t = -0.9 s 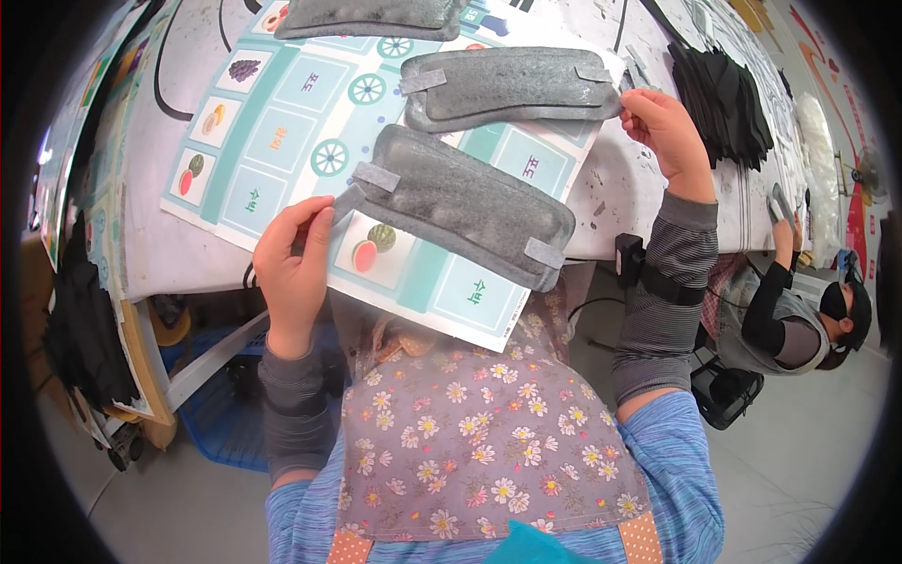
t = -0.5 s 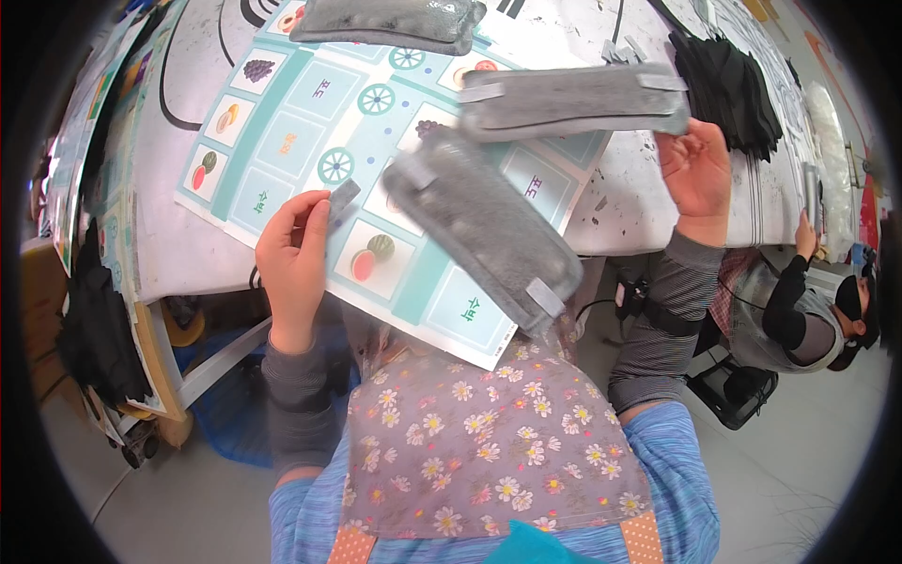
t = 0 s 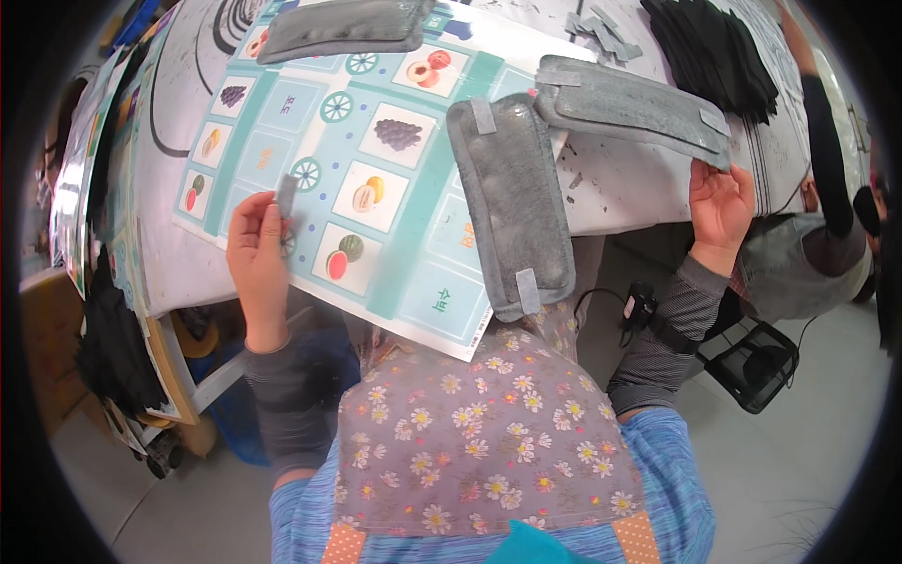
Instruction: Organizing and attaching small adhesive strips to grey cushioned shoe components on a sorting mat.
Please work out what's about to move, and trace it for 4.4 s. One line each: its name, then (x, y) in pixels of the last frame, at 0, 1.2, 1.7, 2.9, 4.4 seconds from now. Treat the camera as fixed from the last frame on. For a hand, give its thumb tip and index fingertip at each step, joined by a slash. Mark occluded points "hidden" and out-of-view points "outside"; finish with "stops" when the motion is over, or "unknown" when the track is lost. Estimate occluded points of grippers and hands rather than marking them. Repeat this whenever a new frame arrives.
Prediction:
grey cushioned shoe pad with tabs: (634, 110) (650, 151) (641, 144) (775, 180) hidden
grey cushioned shoe pad with tabs: (512, 204) (552, 204) (535, 189) (579, 113) (746, 156)
left hand: (275, 207)/(276, 194) (553, 129)/(555, 85) (569, 122)/(571, 101) (585, 41)/(572, 26) (305, 255)/(307, 238)
right hand: (734, 169)/(716, 147) (736, 182)/(703, 175) (716, 160)/(708, 155) (778, 198)/(776, 189) (795, 174)/(790, 166)

